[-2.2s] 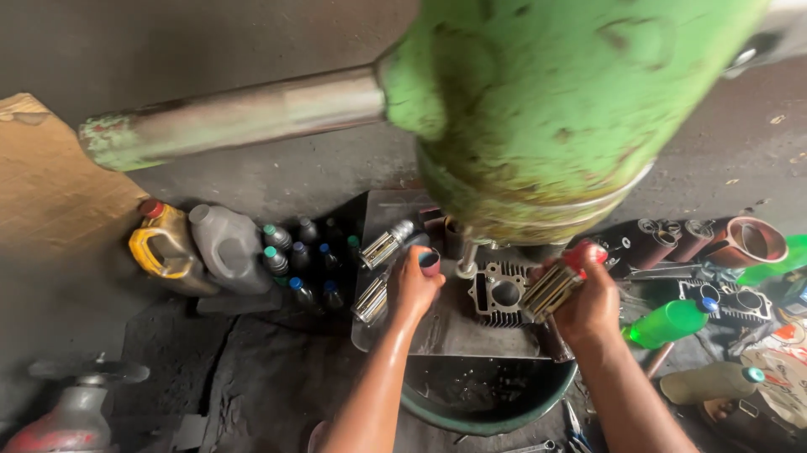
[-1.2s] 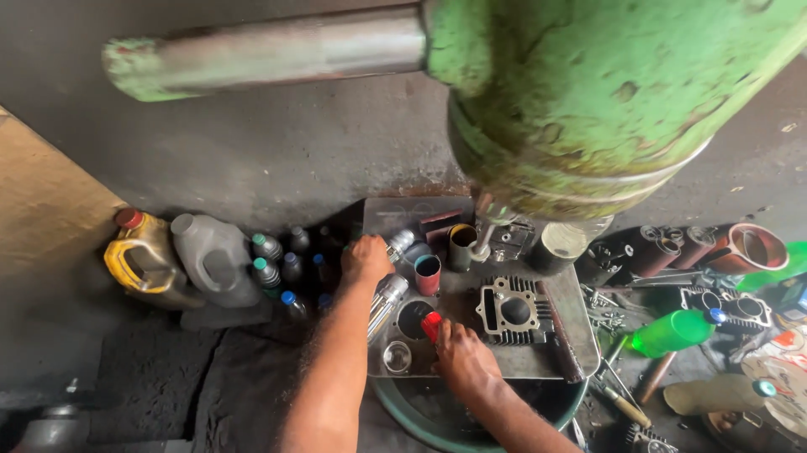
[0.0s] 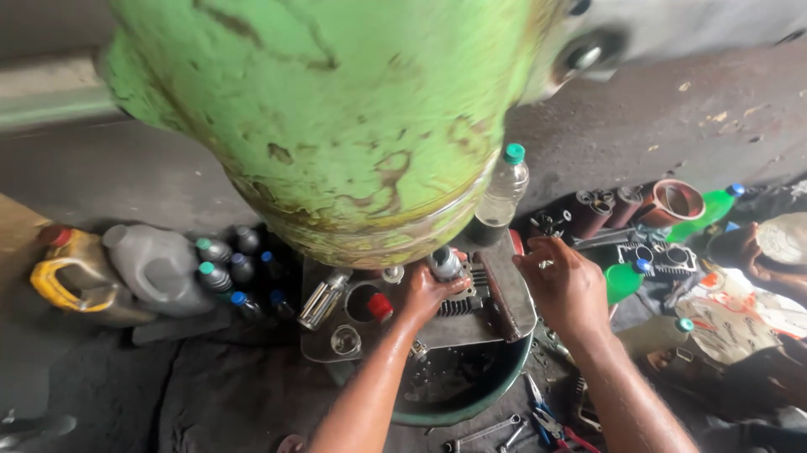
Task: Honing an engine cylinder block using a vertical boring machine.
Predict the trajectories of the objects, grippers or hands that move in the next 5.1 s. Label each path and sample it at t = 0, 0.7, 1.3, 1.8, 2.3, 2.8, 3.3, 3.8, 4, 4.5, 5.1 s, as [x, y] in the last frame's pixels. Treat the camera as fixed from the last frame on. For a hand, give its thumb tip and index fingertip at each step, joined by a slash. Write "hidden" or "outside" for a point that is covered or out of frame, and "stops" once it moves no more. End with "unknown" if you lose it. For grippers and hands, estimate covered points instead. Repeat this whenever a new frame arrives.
green drill-type boring machine: [347, 120] [347, 120] [347, 120] [347, 120] [347, 120] [347, 120] [513, 45] [550, 96] [521, 103] [458, 98] [537, 99]
silver honing tool: [445, 266] hidden hidden hidden hidden [468, 263] [471, 254] stops
left hand: [469, 283]/[458, 259] [485, 288]/[466, 235] [496, 286]/[473, 233] [488, 285]/[474, 238] [491, 288]/[472, 243] [479, 280]/[478, 242] [514, 139]/[452, 75] [518, 223]/[509, 169] [499, 191]/[489, 164] [502, 171]/[478, 149] [504, 197]/[488, 141]
right hand: [516, 260]/[531, 245] [457, 265]/[463, 250] [477, 265]/[461, 263] [470, 264]/[455, 241] [472, 259]/[473, 233] [460, 265]/[485, 248] [508, 224]/[538, 179] [638, 146]/[660, 56] [617, 139]/[652, 60] [561, 142]/[640, 41] [627, 130]/[659, 56]

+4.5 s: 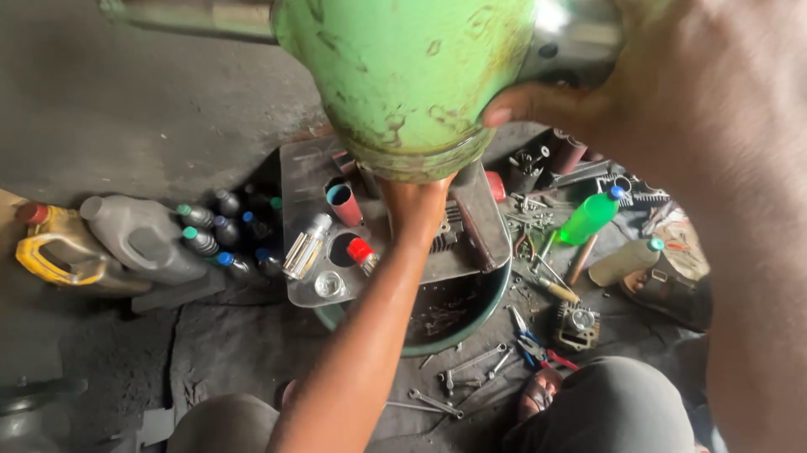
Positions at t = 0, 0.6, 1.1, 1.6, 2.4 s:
green drill-type boring machine: [410, 76] [493, 71] [484, 71] [496, 77] [495, 84]
left hand: [464, 148]/[438, 126] [465, 174]/[451, 117] [341, 80]/[332, 57] [334, 80]/[335, 60] [349, 99]/[349, 85]
right hand: [502, 120]/[574, 11] [573, 102]/[604, 23] [600, 70]/[606, 15] [613, 49]/[627, 32] [606, 64]/[611, 46]

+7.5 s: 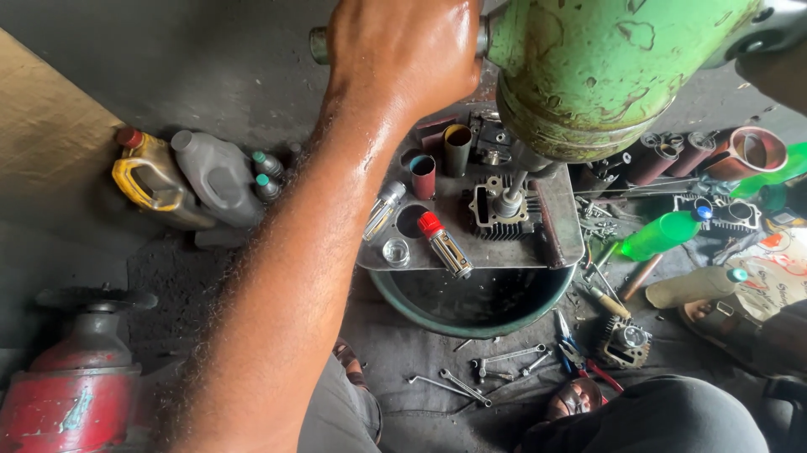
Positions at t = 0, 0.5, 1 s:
left hand: [453, 43]/[450, 27] [466, 71]/[455, 51] [467, 71]/[458, 58]

